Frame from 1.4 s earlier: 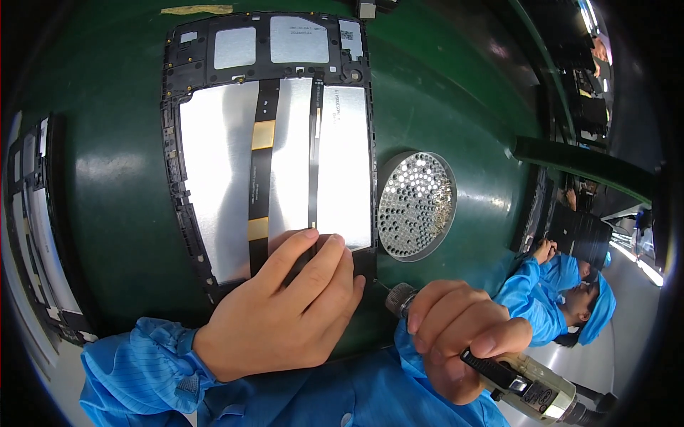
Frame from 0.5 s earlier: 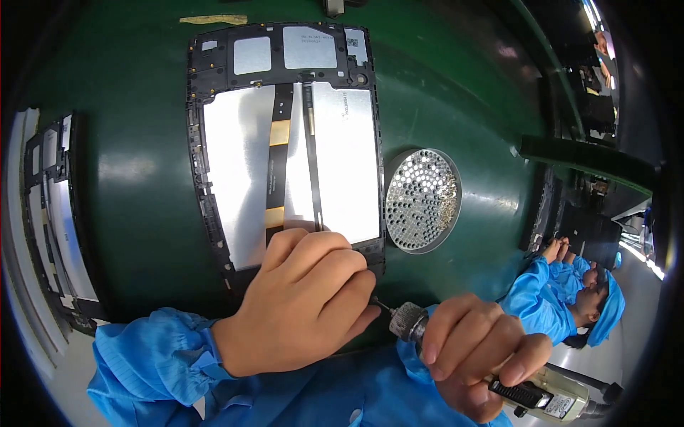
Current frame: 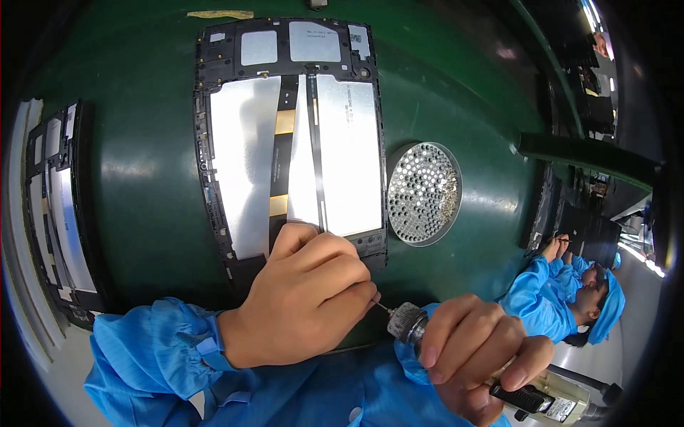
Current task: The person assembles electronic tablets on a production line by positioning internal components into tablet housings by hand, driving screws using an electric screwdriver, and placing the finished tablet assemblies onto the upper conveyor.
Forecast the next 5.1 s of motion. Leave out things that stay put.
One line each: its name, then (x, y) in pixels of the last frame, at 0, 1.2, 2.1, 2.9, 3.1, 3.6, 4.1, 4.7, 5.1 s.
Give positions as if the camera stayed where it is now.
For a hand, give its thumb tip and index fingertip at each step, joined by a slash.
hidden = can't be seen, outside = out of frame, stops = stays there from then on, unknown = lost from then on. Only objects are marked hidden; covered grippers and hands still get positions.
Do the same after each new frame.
beige electric screwdriver: (518, 382) (517, 344) (510, 346) (556, 291) (545, 286) (537, 289) (533, 361) (487, 368) (473, 369)
black and silver tablet assembly: (293, 146) (295, 143) (292, 140) (334, 133) (334, 130) (324, 132) (298, 137) (277, 138) (270, 127)
left hand: (361, 306)/(366, 295) (345, 283)/(352, 269) (351, 281)/(351, 270) (285, 285)/(305, 230) (320, 287)/(351, 272) (322, 289)/(345, 279) (324, 291)/(333, 285) (328, 296)/(334, 285) (330, 293)/(341, 270)
right hand: (478, 411)/(532, 386) (468, 345)/(505, 313) (436, 329)/(480, 301) (514, 276)/(538, 237) (501, 276)/(521, 240) (491, 279)/(514, 247) (481, 367)/(522, 337) (398, 348)/(450, 326) (390, 337)/(424, 319)

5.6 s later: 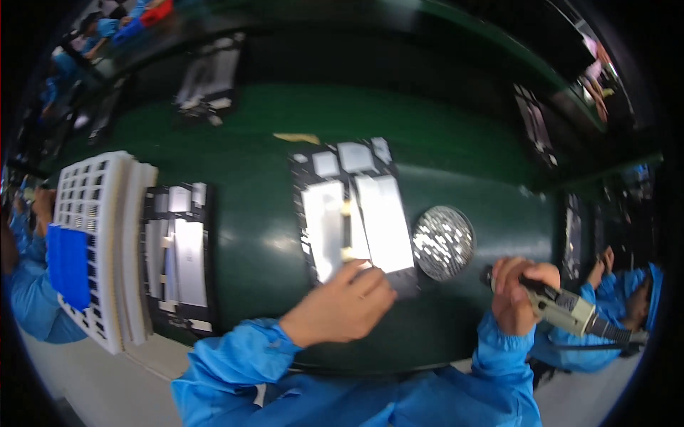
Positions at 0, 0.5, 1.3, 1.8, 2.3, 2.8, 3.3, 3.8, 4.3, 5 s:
beige electric screwdriver: (554, 303) (566, 296) (560, 281) (565, 277) (563, 284) (562, 290) (561, 288) (564, 292) (530, 283) (522, 271)
black and silver tablet assembly: (353, 219) (384, 230) (253, 63) (253, 63) (253, 63) (253, 63) (253, 63) (253, 63) (253, 63) hidden
black and silver tablet assembly: (211, 77) (211, 77) (211, 77) (182, 72) (272, 174) (349, 232) (347, 226) (346, 227) (346, 225) (351, 222)
left hand: (377, 313)/(389, 293) (370, 308)/(377, 297) (215, 105)/(238, 72) (163, 110)/(160, 80) (243, 269)/(252, 224) (362, 323)/(379, 307) (370, 301)/(382, 290) (374, 313)/(383, 302) (379, 311)/(396, 299) (387, 308)/(406, 300)
right hand: (516, 295)/(532, 268) (534, 287)/(552, 265) (533, 269)/(547, 255) (539, 264)/(550, 251) (532, 271)/(548, 257) (532, 278)/(548, 260) (531, 277)/(547, 259) (536, 286)/(552, 263) (488, 289)/(503, 259) (488, 277)/(500, 247)

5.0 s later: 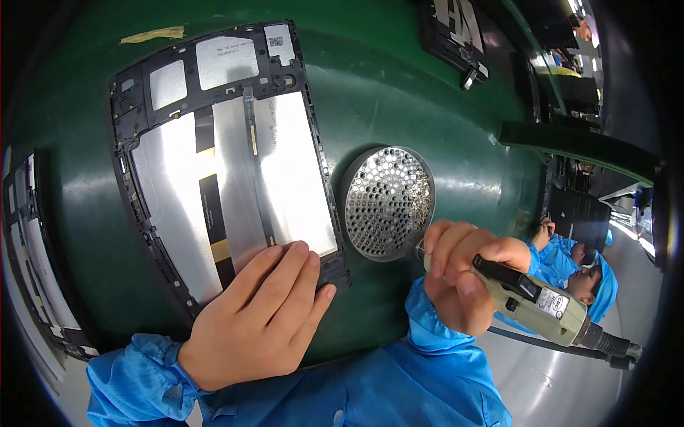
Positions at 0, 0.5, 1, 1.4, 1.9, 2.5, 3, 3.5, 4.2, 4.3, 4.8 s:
beige electric screwdriver: (524, 299) (488, 385) (468, 383) (493, 364) (526, 302) (540, 324) (454, 423) (447, 417) (549, 322) (552, 313) (545, 284)
black and silver tablet assembly: (227, 171) (222, 175) (220, 178) (220, 178) (226, 174) (231, 173) (219, 178) (221, 179) (206, 207) (209, 215) (116, 221)
left hand: (298, 301)/(325, 288) (308, 305)/(323, 288) (308, 303)/(321, 287) (306, 302)/(323, 288) (304, 303)/(328, 288) (294, 313)/(314, 301) (299, 318)/(309, 299) (306, 313)/(313, 294) (293, 312)/(300, 299) (283, 311)/(292, 294) (207, 270)/(186, 218)
right hand: (466, 289)/(495, 249) (424, 389)/(465, 354) (395, 372)/(443, 346) (414, 362)/(456, 336) (472, 290)/(501, 252) (502, 315)/(537, 278) (378, 407)/(429, 383) (361, 380)/(396, 373) (513, 309)/(546, 278) (518, 297)/(550, 268) (516, 271)/(537, 248)

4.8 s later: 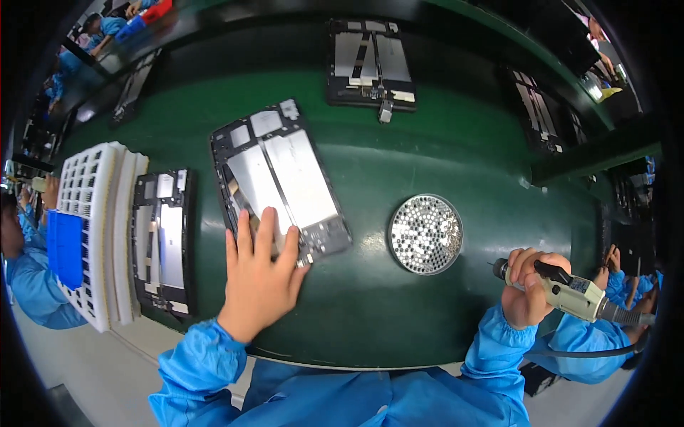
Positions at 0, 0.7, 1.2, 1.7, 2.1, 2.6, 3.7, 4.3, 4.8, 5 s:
beige electric screwdriver: (563, 290) (560, 284) (553, 281) (558, 287) (557, 288) (557, 286) (505, 267) (484, 305) (439, 307) (440, 311)
black and silver tablet assembly: (278, 187) (228, 56) stops
black and silver tablet assembly: (370, 64) (370, 54) (364, 61) (336, 220) (335, 217) (332, 214) (324, 201) (326, 202) stops
left hand: (298, 269)/(292, 230) (325, 104)/(342, 63) (304, 103)/(321, 69) (294, 296)/(319, 257) (344, 303)/(356, 291) (350, 297)/(362, 289) (352, 297)/(365, 284) (359, 297)/(363, 285) (360, 299)/(369, 288) (362, 299)/(369, 289)
right hand: (532, 280)/(549, 256) (526, 268)/(545, 253) (520, 266)/(540, 249) (522, 274)/(541, 249) (521, 275)/(539, 254) (517, 275)/(536, 254) (461, 271)/(476, 237) (443, 313)/(474, 279) (396, 309)/(422, 286) (397, 313)/(413, 282)

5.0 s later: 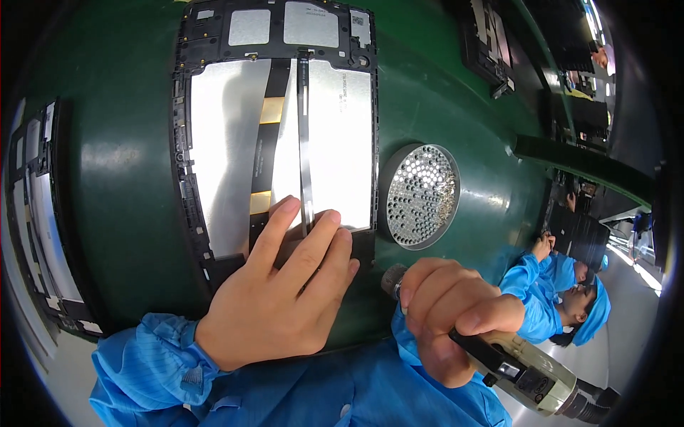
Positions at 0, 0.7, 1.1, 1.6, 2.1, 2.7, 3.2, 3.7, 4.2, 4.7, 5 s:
beige electric screwdriver: (502, 361) (528, 311) (536, 289) (523, 370) (473, 399) (465, 403) (551, 334) (553, 297) (545, 287) (536, 271) (528, 267)
black and silver tablet assembly: (278, 139) (275, 135) (274, 134) (276, 138) (289, 137) (286, 137) (276, 140) (297, 154) hidden hidden hidden
black and silver tablet assembly: (487, 41) (487, 41) (487, 41) (487, 41) (487, 41) (487, 41) (487, 41) (487, 41) (487, 41) outside outside
left hand: (332, 285)/(341, 269) (327, 281)/(341, 270) (326, 280)/(343, 270) (315, 291)/(327, 279) (316, 297)/(319, 285) (318, 298)/(318, 285) (314, 287)/(317, 270) (300, 287)/(308, 274) outside outside (294, 56)/outside

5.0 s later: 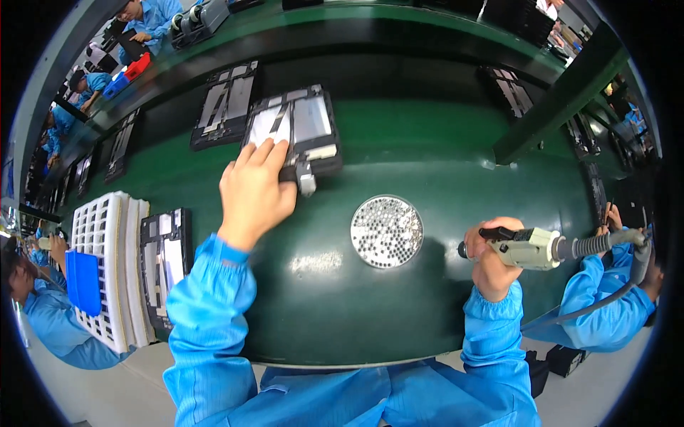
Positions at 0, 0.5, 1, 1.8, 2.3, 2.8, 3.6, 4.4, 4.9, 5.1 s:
beige electric screwdriver: (518, 249) (517, 243) (517, 244) (519, 250) (456, 259) (429, 247) (368, 288) (368, 291) (431, 258) (431, 259)
black and silver tablet assembly: (293, 133) (280, 218) (281, 212) (281, 212) (284, 211) (297, 230) stops
left hand: (280, 183)/(284, 145) (286, 289)/(300, 270) (306, 282)/(310, 271) (304, 287)/(315, 273) (326, 292)/(328, 270) (337, 304)/(342, 291) (338, 305)/(349, 291) (343, 303)/(351, 292) (337, 301)/(352, 291) (336, 301)/(351, 292)
right hand: (481, 247)/(491, 223) (477, 245)/(487, 223) (477, 244)/(486, 222) (477, 249)/(488, 221) (414, 269)/(425, 235) (406, 264)/(413, 231) (351, 299)/(365, 274) (350, 305)/(360, 276) (411, 271)/(415, 236) (410, 270)/(415, 237)

